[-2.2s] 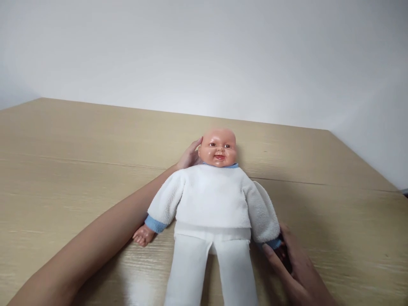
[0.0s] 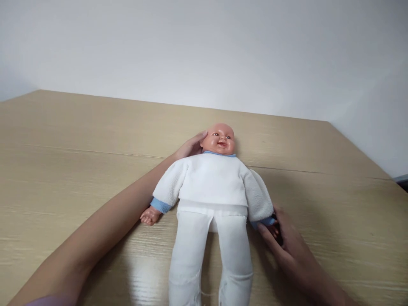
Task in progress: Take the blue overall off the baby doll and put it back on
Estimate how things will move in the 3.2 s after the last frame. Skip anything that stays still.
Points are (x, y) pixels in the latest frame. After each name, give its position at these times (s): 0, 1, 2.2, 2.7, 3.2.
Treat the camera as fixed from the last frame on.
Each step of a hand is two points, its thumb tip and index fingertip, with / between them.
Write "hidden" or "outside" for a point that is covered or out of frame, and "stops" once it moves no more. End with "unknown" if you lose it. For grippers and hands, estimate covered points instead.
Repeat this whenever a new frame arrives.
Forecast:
baby doll in white clothes: (213, 200) (215, 209) (218, 229) stops
left hand: (209, 132)/(220, 134) (195, 134)/(201, 133) outside/(191, 296) outside unknown

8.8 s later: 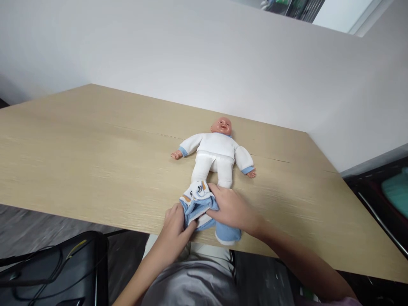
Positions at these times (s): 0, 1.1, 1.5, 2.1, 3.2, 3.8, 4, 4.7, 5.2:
blue overall with elephant bib: (208, 211) (215, 193) (221, 192) (221, 193) (225, 191) (222, 188) (222, 188) (221, 194) (219, 210)
left hand: (194, 217)/(194, 211) (195, 197)/(195, 181) (222, 177)/(221, 170) (232, 185)/(233, 180) (218, 198)/(232, 194) (225, 193)/(229, 192) (214, 201)/(224, 195) (227, 195)/(227, 191) (216, 207)/(227, 190)
right hand: (208, 208)/(208, 198) (232, 194)/(229, 183) (234, 183)/(234, 176) (243, 187)/(240, 183) (242, 184)/(237, 185) (245, 192)/(237, 194) (242, 192)/(232, 191) (231, 198)/(231, 185) (226, 224)/(230, 219)

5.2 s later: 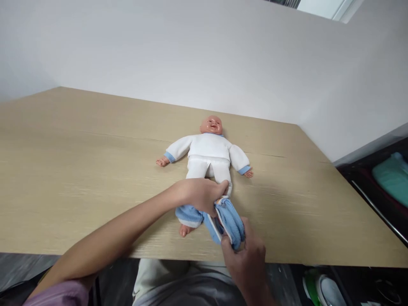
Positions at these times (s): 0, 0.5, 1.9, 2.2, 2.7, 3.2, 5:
blue overall with elephant bib: (217, 218) (223, 222) (212, 190) (207, 190) (208, 190) (208, 178) (207, 179)
left hand: (214, 216)/(224, 195) (219, 220)/(226, 199) (202, 177)/(196, 176) (192, 180)/(191, 176) (195, 177)/(200, 174) unknown
right hand: (226, 233)/(229, 227) (236, 230)/(234, 223) (231, 169)/(229, 173) (227, 172)/(225, 178) (229, 170)/(228, 174) (230, 155)/(232, 159) (230, 158)/(227, 163)

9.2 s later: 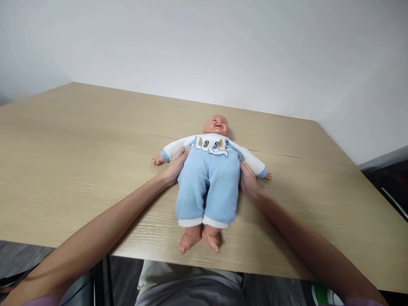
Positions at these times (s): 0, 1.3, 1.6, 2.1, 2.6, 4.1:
left hand: (195, 147)/(196, 148) (191, 150)/(188, 153) (191, 149)/(188, 153) (185, 146)/(185, 148) (183, 147)/(185, 149) (175, 140)/(175, 146)

